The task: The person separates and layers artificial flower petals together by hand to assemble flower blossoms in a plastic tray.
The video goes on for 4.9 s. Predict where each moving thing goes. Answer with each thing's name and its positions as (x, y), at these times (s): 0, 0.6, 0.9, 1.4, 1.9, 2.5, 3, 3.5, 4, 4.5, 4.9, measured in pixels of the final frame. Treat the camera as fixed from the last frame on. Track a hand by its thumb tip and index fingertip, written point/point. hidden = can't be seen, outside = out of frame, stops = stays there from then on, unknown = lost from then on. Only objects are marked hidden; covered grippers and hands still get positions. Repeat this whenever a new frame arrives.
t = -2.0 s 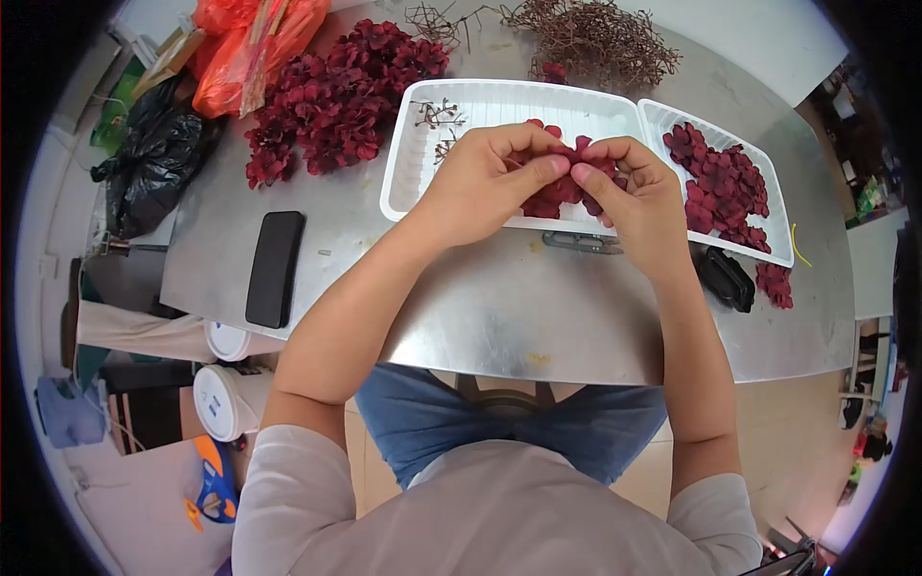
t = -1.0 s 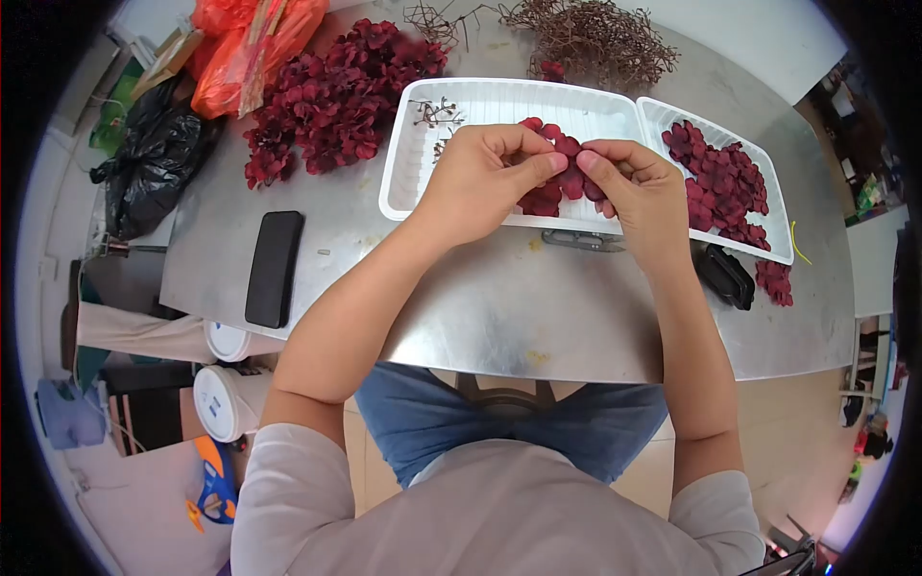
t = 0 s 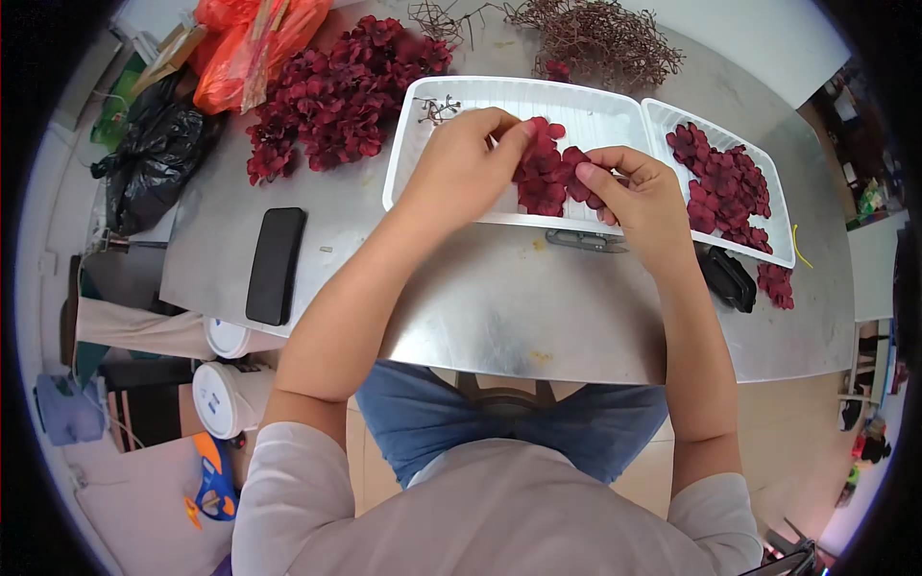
stack of dark red fabric petals: (579, 176) (584, 166) (591, 172) (585, 179) (593, 169) (584, 168) (584, 177) (593, 162) (583, 170) (591, 167) (591, 176)
left hand: (523, 124)/(518, 135) (562, 154)/(562, 170) (539, 132)/(542, 154) (575, 166)/(570, 180) (549, 136)/(553, 141) (561, 165)/(564, 171) (570, 163)/(574, 176) (524, 111)/(530, 114) (564, 156)/(567, 162) (524, 107)/(534, 107) (570, 170)/(574, 171)
right hand: (581, 174)/(580, 167) (586, 166)/(578, 163) (595, 161)/(587, 155) (586, 183)/(575, 180) (593, 165)/(583, 164) (589, 169)/(577, 171) (583, 173)/(578, 178) (592, 160)/(591, 165) (583, 173)/(582, 179) (589, 164)/(586, 174) (591, 159)/(584, 178)

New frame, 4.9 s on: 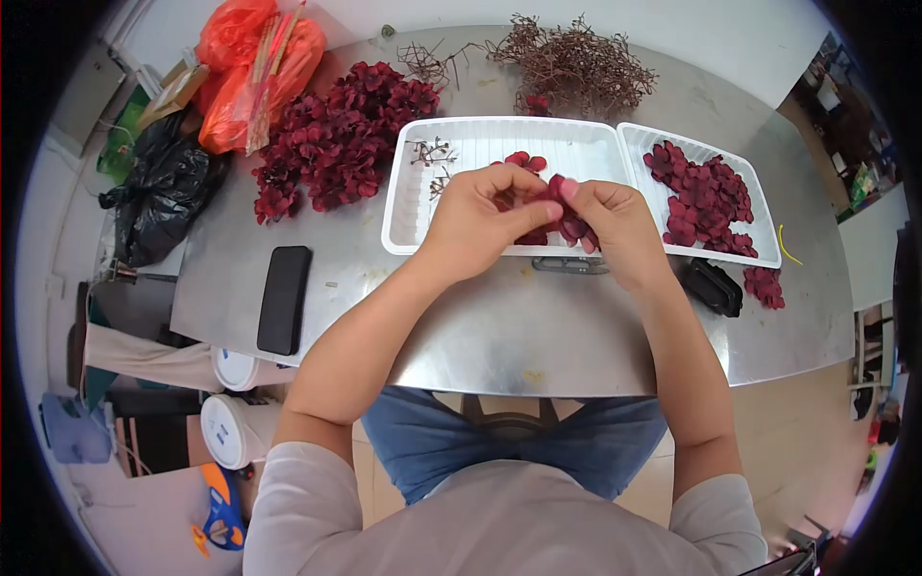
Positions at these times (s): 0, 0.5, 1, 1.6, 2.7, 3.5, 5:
stack of dark red fabric petals: (566, 207) (576, 214) (585, 215) (567, 212) (559, 210) (563, 203) (606, 193)
left hand: (546, 204)/(550, 204) (530, 173)/(540, 184) (529, 175)/(533, 187) (554, 206)/(556, 221) (546, 206)/(545, 204) (526, 175)/(520, 173) (516, 169)/(516, 169)
right hand: (565, 191)/(561, 210) (573, 182)/(556, 197) (587, 168)/(557, 186) (573, 177)/(548, 184) (565, 203)/(556, 188) (563, 208)/(557, 175) (600, 195)/(598, 194)

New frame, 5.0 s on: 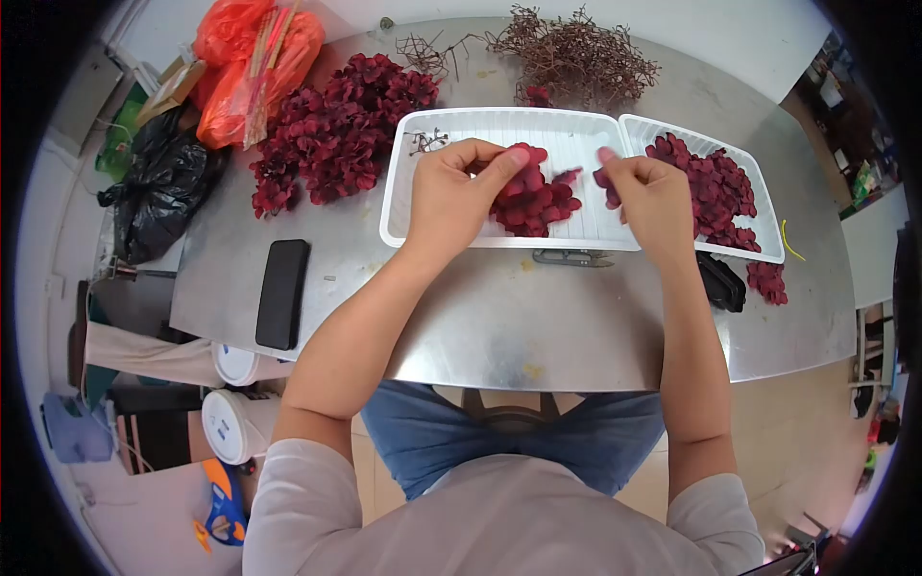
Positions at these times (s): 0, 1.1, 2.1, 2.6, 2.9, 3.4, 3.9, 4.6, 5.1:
stack of dark red fabric petals: (608, 184) (571, 178) (570, 180) (567, 186) (562, 190) (561, 186) (552, 189) stops
left hand: (515, 159)/(515, 160) (513, 158)/(522, 161) (516, 159)/(517, 162) (522, 163)/(525, 163) (529, 171)/(528, 171) (525, 164)/(528, 173) (537, 190)/(539, 196) (535, 184)/(539, 190) (544, 189)/(542, 190)
right hand: (602, 186)/(600, 185) (576, 191)/(570, 157) (574, 188)/(571, 156) (573, 192)/(569, 166) (566, 196)/(563, 171) (569, 196)/(566, 170) (560, 203)/(555, 176) (565, 201)/(560, 177) (569, 195)/(562, 178)

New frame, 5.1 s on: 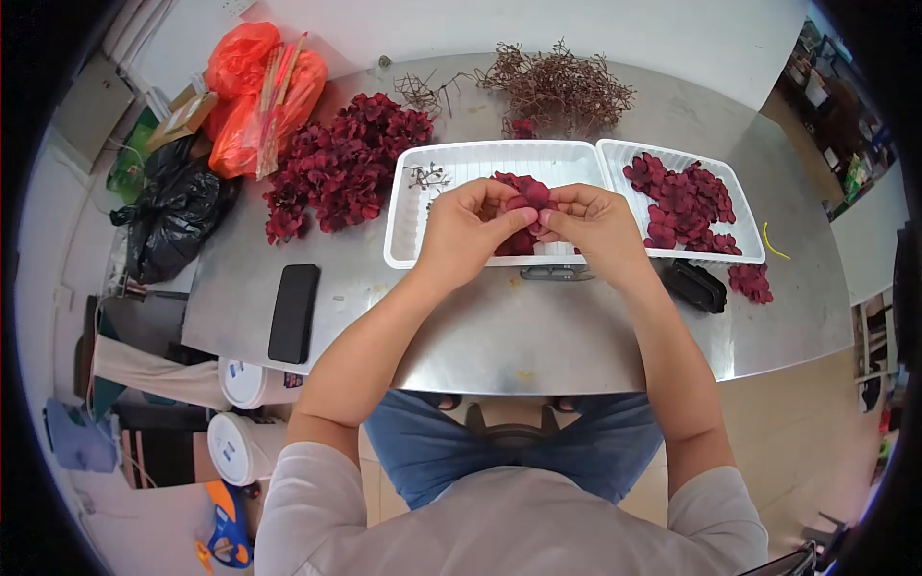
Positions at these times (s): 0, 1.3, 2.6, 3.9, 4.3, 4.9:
stack of dark red fabric petals: (532, 210) (540, 209) (540, 204) (601, 154) (636, 173) hidden
left hand: (523, 212)/(522, 213) (500, 190)/(499, 180) (500, 188)/(508, 193) (486, 179)/(492, 174) (502, 208)/(495, 191) (512, 206)/(508, 191)
right hand: (546, 216)/(541, 202) (549, 209)/(546, 208) (554, 202)/(550, 193) (601, 167)/(591, 158) (640, 167)/(639, 148) (636, 176)/(639, 164)

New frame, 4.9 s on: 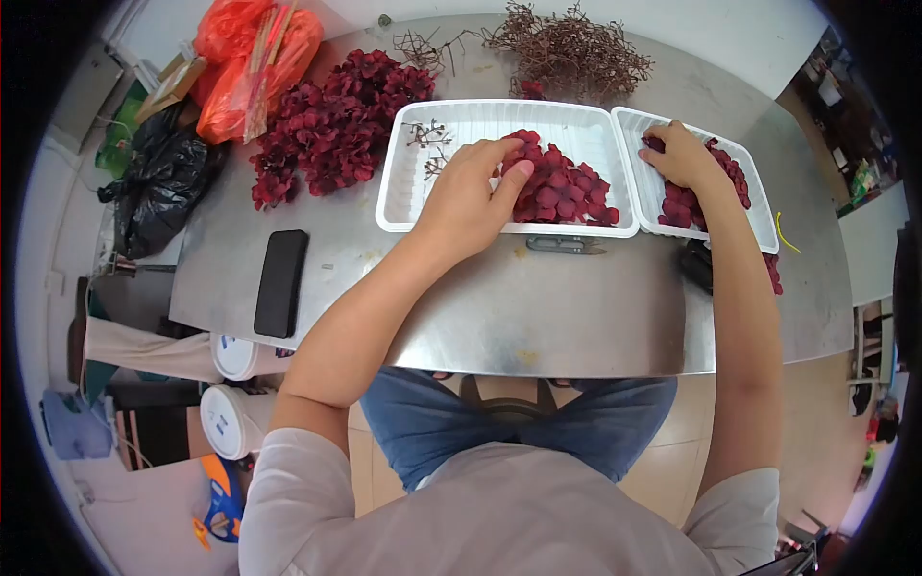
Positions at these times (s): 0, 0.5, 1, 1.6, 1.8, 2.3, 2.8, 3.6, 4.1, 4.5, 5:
stack of dark red fabric petals: (655, 143) (672, 120) (543, 158) (543, 164) (543, 168) (541, 163) (540, 172) (551, 157) (576, 146) (553, 177) (548, 177)
left hand: (521, 168)/(517, 151) (527, 171)/(521, 158) (532, 176)/(523, 186) (530, 174)/(531, 175) (530, 182)/(532, 180) (514, 150)/(522, 148) (523, 161)/(531, 166) (499, 136)/(503, 146) (511, 143)/(515, 151) (531, 170)/(532, 177) (536, 184)/(537, 190)
right hand: (653, 148)/(656, 135) (670, 120)/(664, 123) (543, 157)/(535, 168) (555, 170)/(543, 172) (551, 171)/(537, 165) (565, 161)/(552, 151) (553, 166)/(544, 175) (561, 154)/(557, 170) (579, 150)/(574, 165) (558, 166)/(548, 172) (556, 185)/(542, 164)

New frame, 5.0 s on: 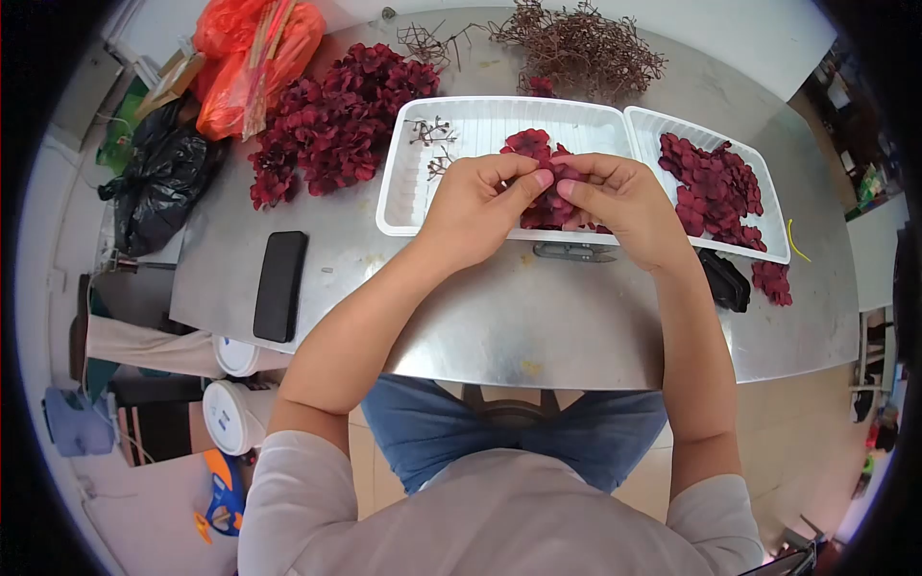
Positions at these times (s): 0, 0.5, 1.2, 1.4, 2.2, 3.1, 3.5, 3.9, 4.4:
left hand: (545, 189)/(546, 195) (522, 162)/(520, 158) (538, 172)/(546, 171) (520, 153)/(529, 154) (551, 185)/(554, 184) (507, 142)/(511, 136) (547, 181)/(550, 180) (536, 167)/(541, 175) (531, 151)/(537, 159)
right hand: (566, 191)/(551, 167) (570, 177)/(561, 182) (560, 174)/(568, 191) (559, 183)/(558, 188) (564, 181)/(567, 190) (562, 174)/(561, 174) (568, 177)/(562, 176) (566, 165)/(557, 145) (572, 173)/(569, 181)

